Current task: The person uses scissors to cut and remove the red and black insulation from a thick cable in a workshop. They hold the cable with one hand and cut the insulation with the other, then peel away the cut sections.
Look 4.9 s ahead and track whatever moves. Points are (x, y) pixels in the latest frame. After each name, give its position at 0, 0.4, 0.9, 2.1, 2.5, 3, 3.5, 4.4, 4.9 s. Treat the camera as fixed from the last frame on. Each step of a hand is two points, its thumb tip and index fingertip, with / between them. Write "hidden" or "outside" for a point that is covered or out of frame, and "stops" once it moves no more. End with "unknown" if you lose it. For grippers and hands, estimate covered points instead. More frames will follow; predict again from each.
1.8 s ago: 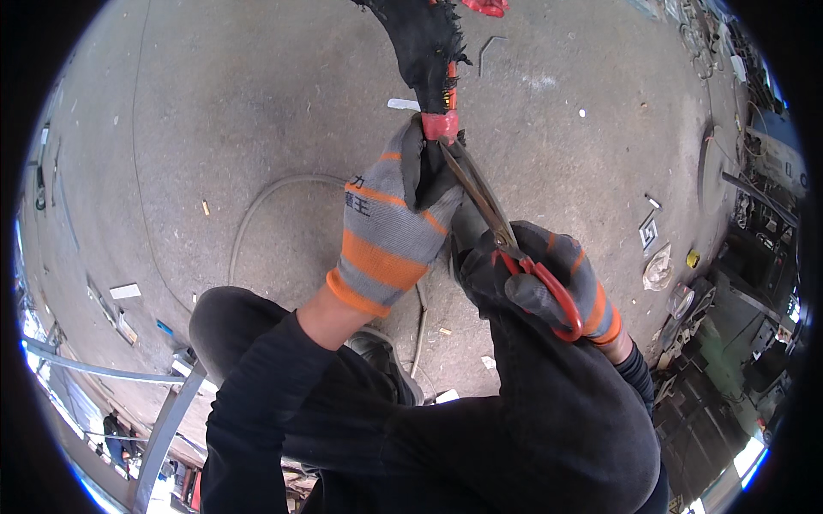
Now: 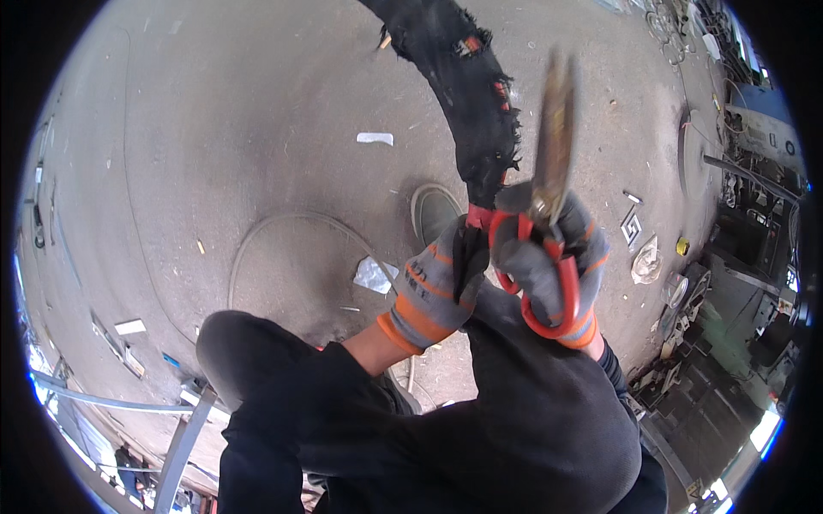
red-handled scissors: (544, 218) (496, 216) (485, 180) (496, 266) (492, 259) (496, 253) (521, 176) (507, 142) (507, 142)
thick black-sleeved cable with torch head: (484, 148) (424, 111) (430, 107) (427, 106) (424, 104) (425, 104) (420, 103) (422, 112) (415, 116)
band of red tape: (480, 217) (432, 165) (439, 163) (434, 158) (435, 154) (439, 158) (433, 160) (435, 165) (427, 170)
left hand: (480, 265)/(473, 210) (445, 225)/(432, 185) (449, 228)/(441, 188) (443, 213)/(442, 184) (452, 224)/(438, 178) (452, 226)/(448, 189) (447, 213)/(428, 179) (431, 236)/(422, 183) (430, 223)/(428, 194)
right hand: (515, 241)/(518, 197) (475, 223)/(486, 168) (469, 181)/(468, 125) (488, 311)/(492, 245) (469, 290)/(471, 246) (474, 272)/(481, 229) (512, 199)/(515, 182) (448, 196)/(467, 180) (458, 180)/(452, 184)

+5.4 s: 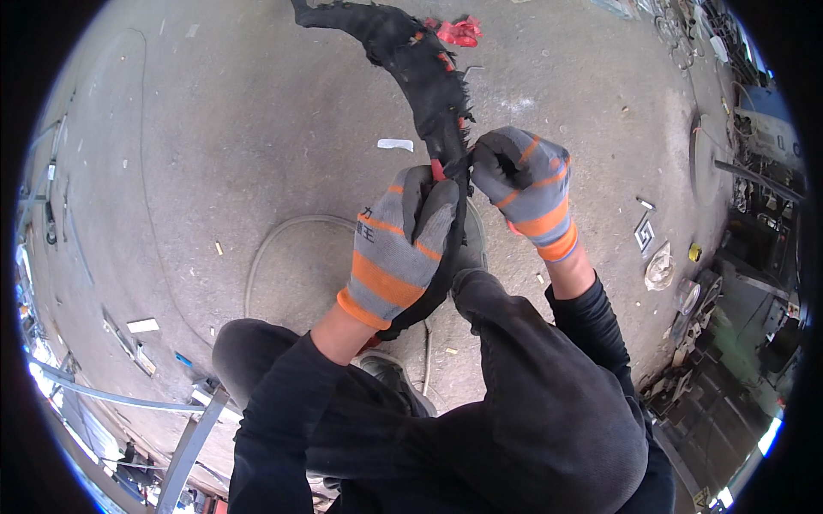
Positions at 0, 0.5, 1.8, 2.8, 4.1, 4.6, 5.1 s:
thick black-sleeved cable with torch head: (441, 118) (432, 121) (396, 148) (481, 193) (344, 238) (338, 244) (320, 273)
band of red tape: (445, 168) (465, 174) hidden hidden hidden hidden hidden
left hand: (447, 207)/(435, 182) (414, 185)/(428, 185) (440, 252)/(439, 215) (325, 351)/(311, 326) (328, 369)/(312, 362) (363, 341)/(358, 334) (325, 367)/(331, 367)
right hand: (477, 170)/(479, 151) (470, 167)/(454, 165) (483, 81)/(478, 56) (464, 162)/(438, 134) (329, 209)/(311, 174) (327, 209)/(292, 182) (350, 249)/(293, 253)

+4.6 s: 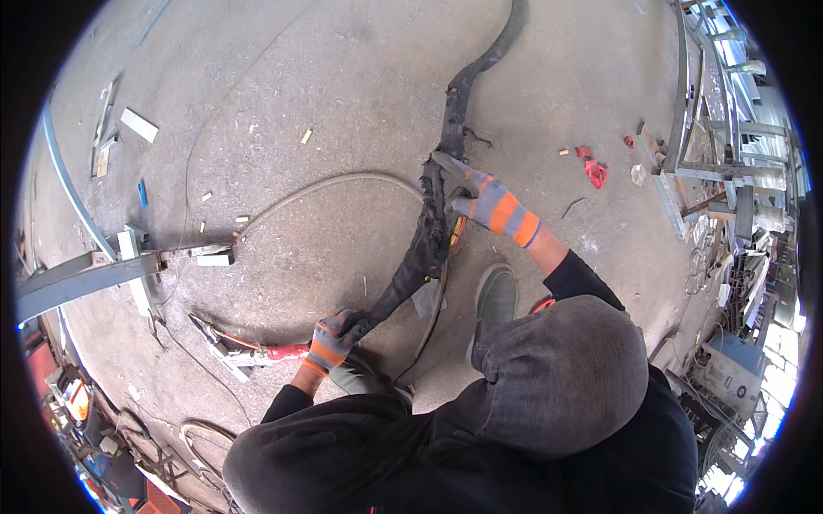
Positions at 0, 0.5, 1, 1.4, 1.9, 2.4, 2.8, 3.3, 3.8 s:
thick black-sleeved cable with torch head: (431, 234) (415, 244) (407, 248) (398, 243) (372, 274) (359, 295) (384, 289) (384, 293) (377, 306)
left hand: (361, 329)/(360, 320) (323, 328)/(325, 331) (332, 335)/(334, 323) (354, 345)/(338, 319) (296, 330)/(300, 329) (261, 355)/(259, 348) (305, 352)/(316, 342) (325, 357)/(324, 344) (320, 362)/(321, 355)
right hand: (457, 203)/(447, 159) (465, 248)/(421, 209) (453, 247)/(435, 218) (420, 234)/(406, 210) (338, 328)/(318, 324) (343, 321)/(312, 314) (354, 338)/(327, 323) (324, 344)/(310, 341) (309, 344)/(307, 336)

